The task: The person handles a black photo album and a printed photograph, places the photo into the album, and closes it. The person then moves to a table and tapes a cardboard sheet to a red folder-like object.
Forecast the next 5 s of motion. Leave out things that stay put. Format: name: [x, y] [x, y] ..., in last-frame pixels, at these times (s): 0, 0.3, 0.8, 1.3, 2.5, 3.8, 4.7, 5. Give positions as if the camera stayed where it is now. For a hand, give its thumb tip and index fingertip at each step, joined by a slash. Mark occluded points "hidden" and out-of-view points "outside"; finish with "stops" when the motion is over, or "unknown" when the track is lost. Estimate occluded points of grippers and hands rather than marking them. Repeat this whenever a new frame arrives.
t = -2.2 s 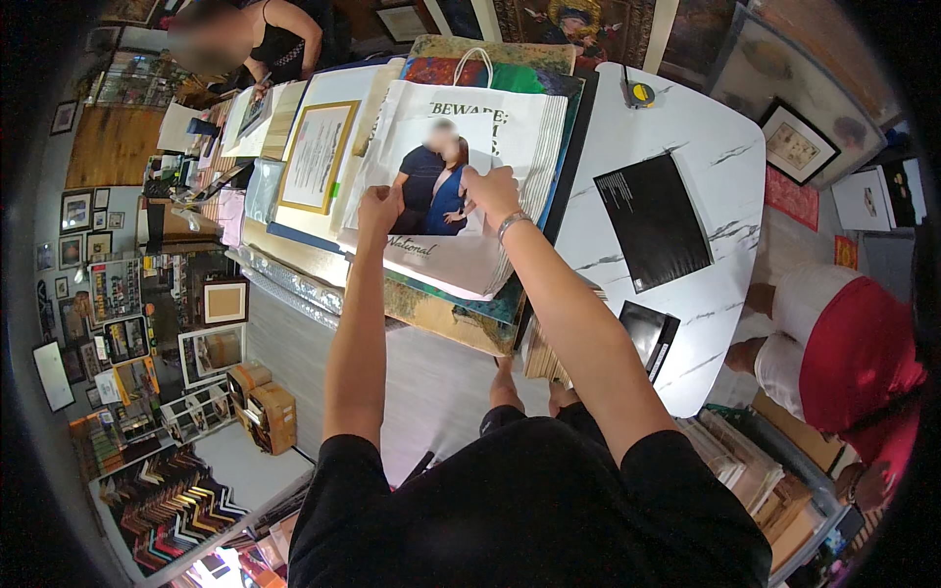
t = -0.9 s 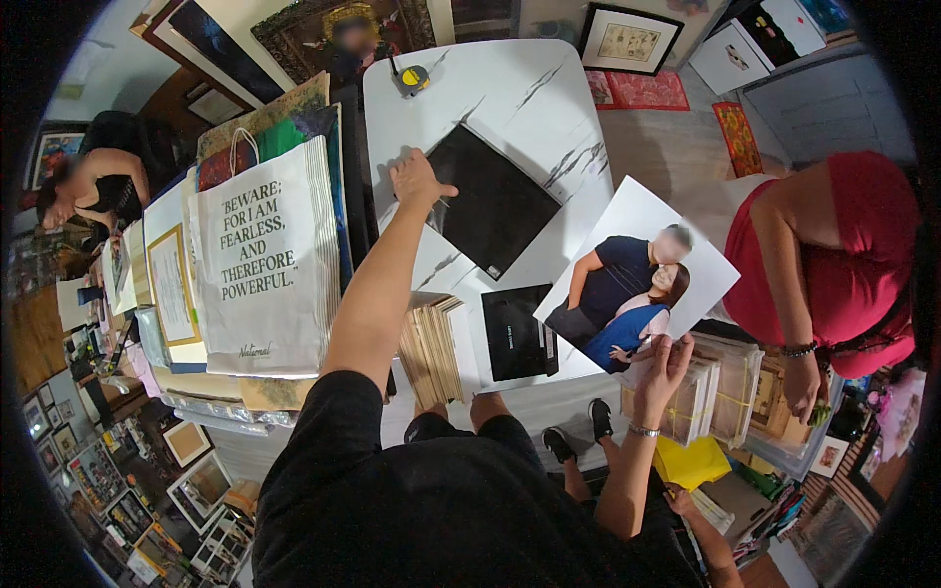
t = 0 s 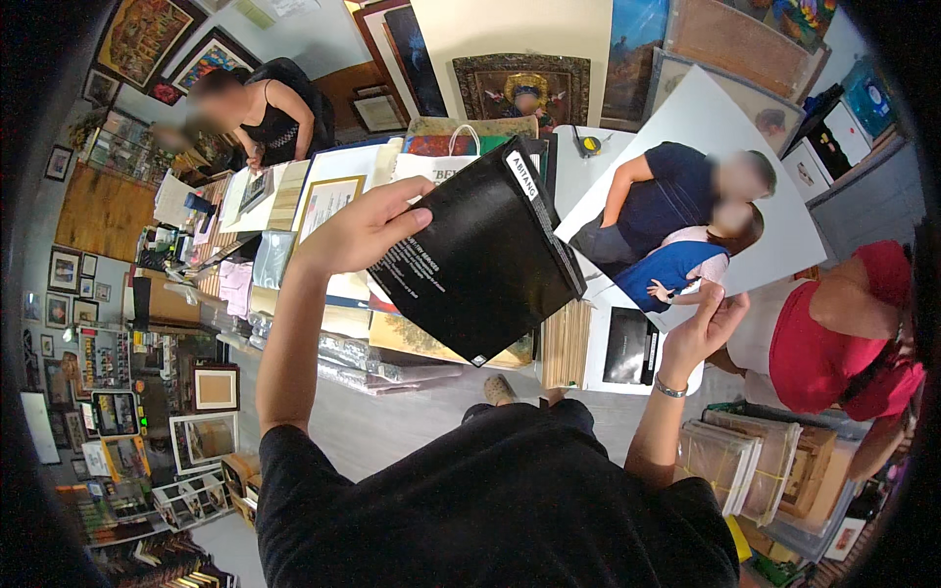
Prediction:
printed photograph of a couple: [688, 206] [601, 298] [481, 365] [483, 296] [596, 233] [569, 261] [545, 288] [533, 286]
large black photo sleeve: [473, 253] [412, 243] [412, 240] [405, 259] [476, 293] [474, 283] [467, 319] [478, 329]
left hand: [429, 210]/[439, 203] [368, 219]/[377, 209] [342, 231]/[349, 230] [352, 239]/[361, 233] [495, 290]/[512, 254] [490, 308]/[497, 303] [496, 333]/[509, 327] [496, 343]/[508, 339]
right hand: [720, 290]/[732, 280] [667, 308]/[666, 297] [545, 278]/[536, 279] [544, 261]/[536, 261] [633, 270]/[639, 260] [655, 292]/[653, 261] [642, 316]/[639, 267] [629, 311]/[620, 259]

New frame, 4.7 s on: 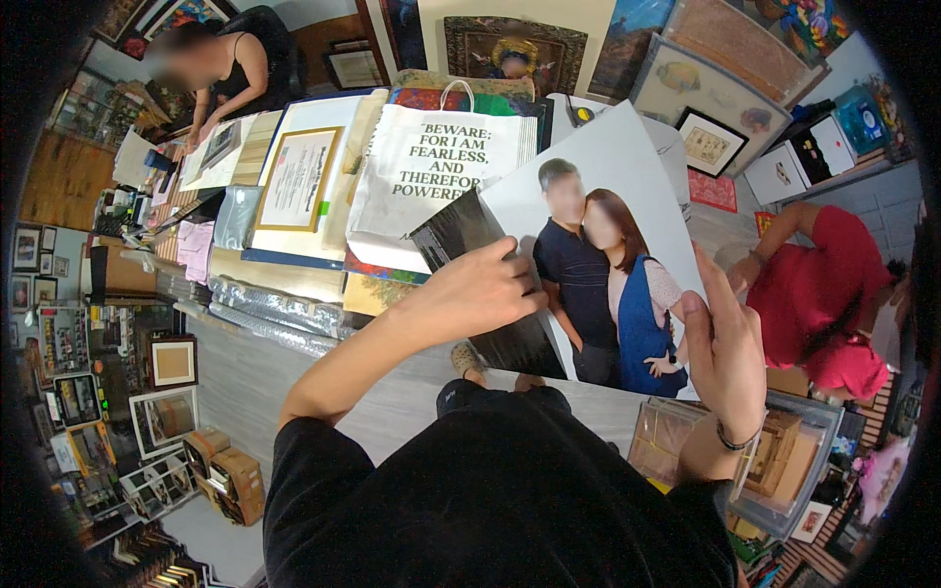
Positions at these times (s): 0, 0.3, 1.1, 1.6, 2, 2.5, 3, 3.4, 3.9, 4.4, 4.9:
printed photograph of a couple: [591, 257] [583, 254] [549, 305] [553, 248] hidden hidden hidden hidden hidden hidden hidden
large black photo sleeve: [485, 287] [500, 297] [511, 306] [523, 281] [585, 265] [568, 291] [536, 279] [525, 289] [438, 331] [368, 401] [287, 314]
small black photo sleeve: [625, 318] [625, 318] [625, 318] [625, 318] [625, 318] [625, 318] [606, 313] [629, 319] [614, 268] [378, 397] [293, 307]
left hand: [515, 304]/[528, 297] [516, 315]/[528, 311] [507, 308]/[514, 304] [512, 262]/[505, 236] [539, 285]/[544, 273] [532, 307]/[531, 282] [510, 306]/[505, 288] [496, 324]/[491, 308] [414, 369]/[407, 345] [359, 431]/[353, 415] [308, 438]/[311, 428]
right hand: [694, 294]/[691, 245] [685, 288]/[680, 234] [583, 306]/[591, 269] [595, 290]/[590, 270] [661, 310]/[660, 289] [641, 304]/[628, 305] [604, 329]/[633, 329] [632, 321]/[642, 317] [638, 267]/[630, 251] [384, 380]/[380, 354] [311, 295]/[309, 276]

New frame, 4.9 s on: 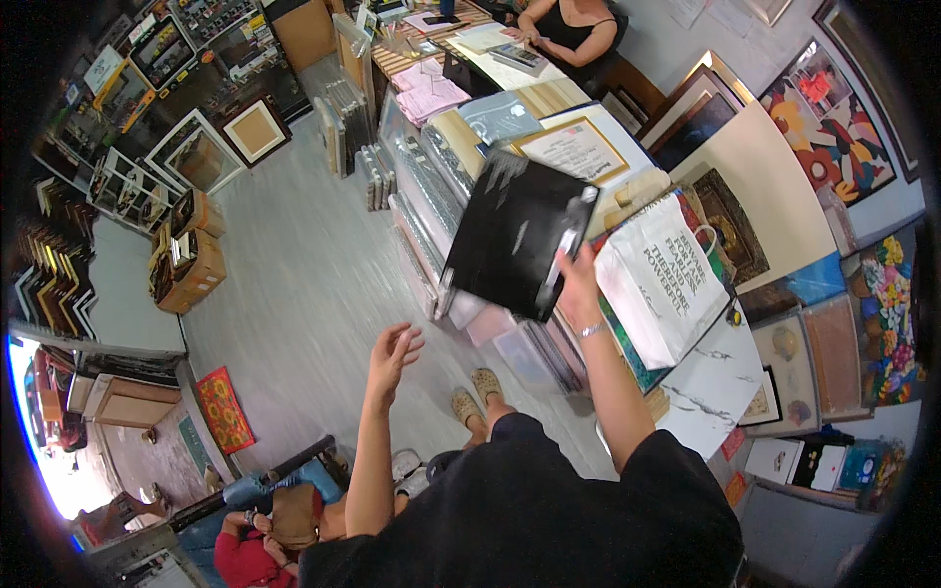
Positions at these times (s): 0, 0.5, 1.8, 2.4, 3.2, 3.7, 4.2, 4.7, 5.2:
large black photo sleeve: [515, 235] [573, 166] hidden hidden hidden hidden hidden hidden hidden
small black photo sleeve: [532, 240] [578, 166] hidden hidden hidden hidden hidden hidden hidden
left hand: [409, 336]/[409, 328] [420, 497]/[426, 501] [396, 454]/[403, 459] [279, 426]/[287, 430] [239, 393]/[250, 394] [153, 444]/[158, 441] unknown
right hand: [560, 251]/[564, 236] [601, 174]/[612, 182] unknown

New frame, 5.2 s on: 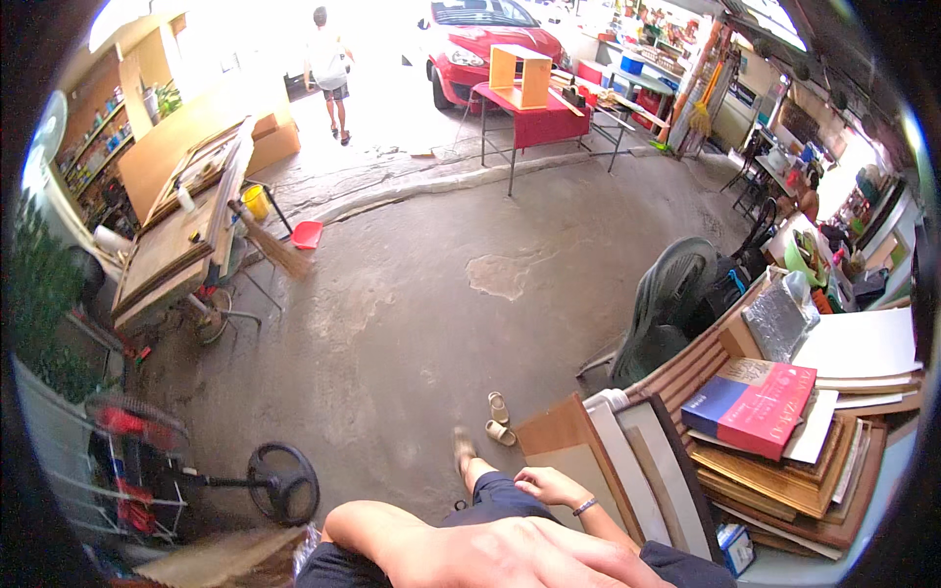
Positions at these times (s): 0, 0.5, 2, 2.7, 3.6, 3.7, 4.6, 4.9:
piece of masking tape: hidden hidden hidden hidden [585, 107] [581, 103] [540, 63] [535, 62]
left hand: outside [432, 165]/[435, 181] [514, 158]/[521, 176] [505, 138]/[504, 149] [519, 134]/[517, 143] [515, 126]/[514, 134] [529, 62]/[529, 66] [528, 61]/[528, 64]
right hand: [517, 486]/[517, 480] [465, 246]/[468, 248] [590, 128]/[588, 132] [581, 104]/[581, 111] [586, 107]/[587, 109] [592, 113]/[594, 114] [541, 62]/[546, 63] [536, 61]/[542, 62]

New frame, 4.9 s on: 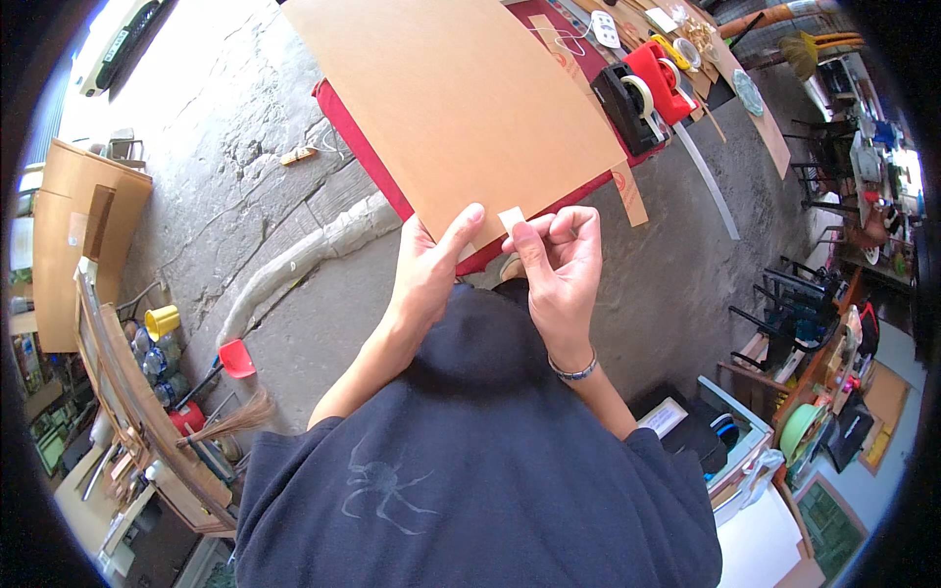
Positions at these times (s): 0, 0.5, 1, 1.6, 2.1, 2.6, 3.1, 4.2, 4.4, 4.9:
tan cardboard-like open box: [463, 106] [461, 109] [461, 115] [458, 115] [464, 116] [459, 112] [459, 113] [459, 129] [455, 119] [453, 115]
piece of masking tape: [512, 220] [540, 218] [494, 226] [483, 220] [472, 225] [491, 232] [487, 234] [479, 247] [472, 232] [470, 234]
left hand: [475, 209]/[476, 188] [474, 206]/[476, 188] [465, 204]/[467, 188] [464, 199]/[469, 184] [455, 193]/[472, 185] [481, 209]/[483, 198] [475, 206]/[474, 192] [469, 222]/[467, 202] [466, 213]/[464, 189] [464, 211]/[459, 185]
right hand: [520, 228]/[552, 228] [547, 227]/[573, 236] [511, 233]/[538, 238] [497, 222]/[529, 234] [484, 209]/[526, 226] [499, 233]/[490, 246] [490, 241]/[485, 249] [484, 249]/[475, 264] [477, 239]/[478, 265] [471, 239]/[483, 247]

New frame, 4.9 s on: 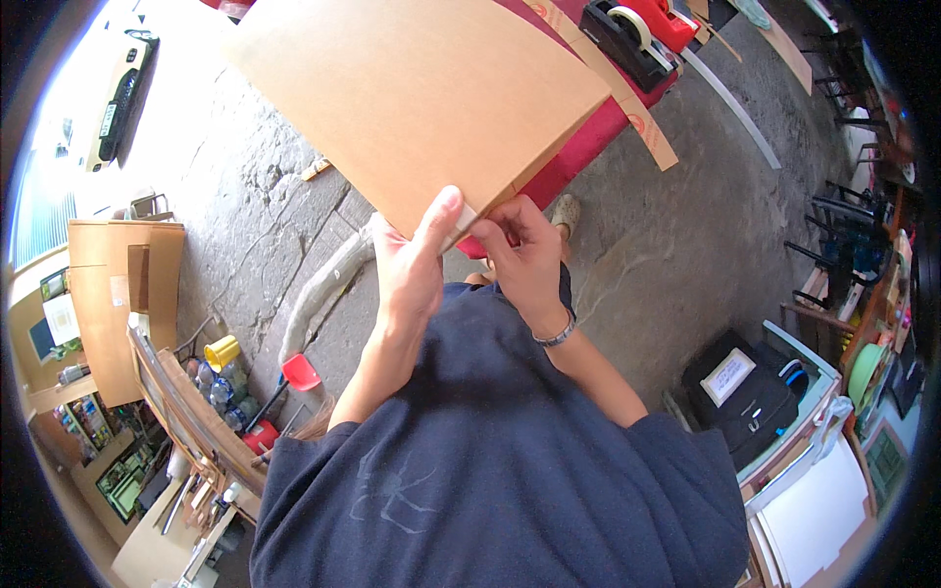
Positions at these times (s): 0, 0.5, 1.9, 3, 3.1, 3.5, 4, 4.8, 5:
tan cardboard-like open box: [419, 96] [410, 79] [410, 83] [414, 82] [408, 80] [409, 81] stops
piece of masking tape: hidden hidden [597, 171] [490, 179] [492, 179] [491, 182] [483, 179] stops
left hand: [443, 195]/[437, 168] [446, 206]/[430, 173] [487, 240]/[474, 198] [504, 223]/[501, 192] [502, 222]/[499, 193] [498, 217]/[496, 199] [487, 212]/[480, 198] [482, 211]/[469, 191] [479, 212]/[469, 193]
right hand: [465, 223]/[485, 227] [652, 144]/[639, 157] [598, 169]/[620, 139] [496, 168]/[552, 163] [490, 168]/[552, 164] [499, 185]/[505, 212] [499, 187]/[492, 208] stops

